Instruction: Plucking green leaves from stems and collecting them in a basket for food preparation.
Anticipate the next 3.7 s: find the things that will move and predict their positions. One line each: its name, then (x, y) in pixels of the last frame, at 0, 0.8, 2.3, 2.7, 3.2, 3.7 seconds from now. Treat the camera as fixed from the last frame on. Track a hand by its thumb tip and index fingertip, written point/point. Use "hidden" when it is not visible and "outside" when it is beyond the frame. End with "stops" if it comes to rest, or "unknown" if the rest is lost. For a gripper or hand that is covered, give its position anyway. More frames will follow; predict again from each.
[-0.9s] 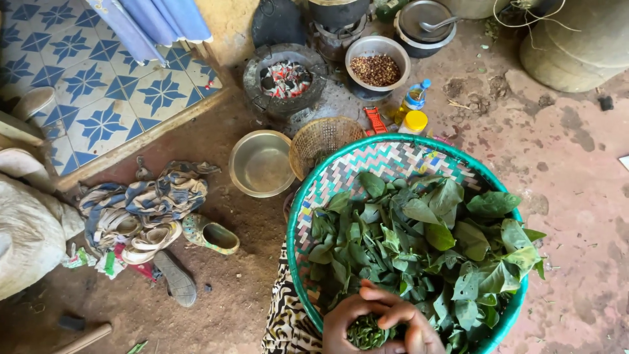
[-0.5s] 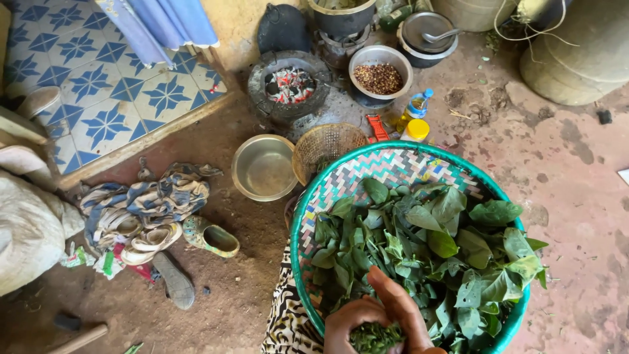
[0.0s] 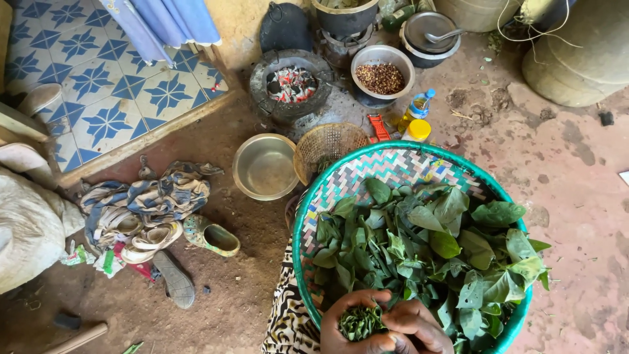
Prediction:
bunch of rolled green leaves: (361, 323) (351, 324) (391, 333) (379, 333) (371, 323) (367, 322)
bright green leaf: (444, 245) (446, 247) (420, 334) (408, 353) hidden hidden
left hand: (396, 331)/(382, 300) (380, 324)/(370, 311) (402, 345)/(397, 313) (394, 352)/(393, 326) (391, 345)/(392, 327) (398, 334)/(386, 309)
right hand: (389, 334)/(385, 319) (449, 256)/(462, 227) (410, 328)/(403, 304) (404, 339)/(407, 338) (496, 337)/(472, 323) (397, 339)/(394, 333)

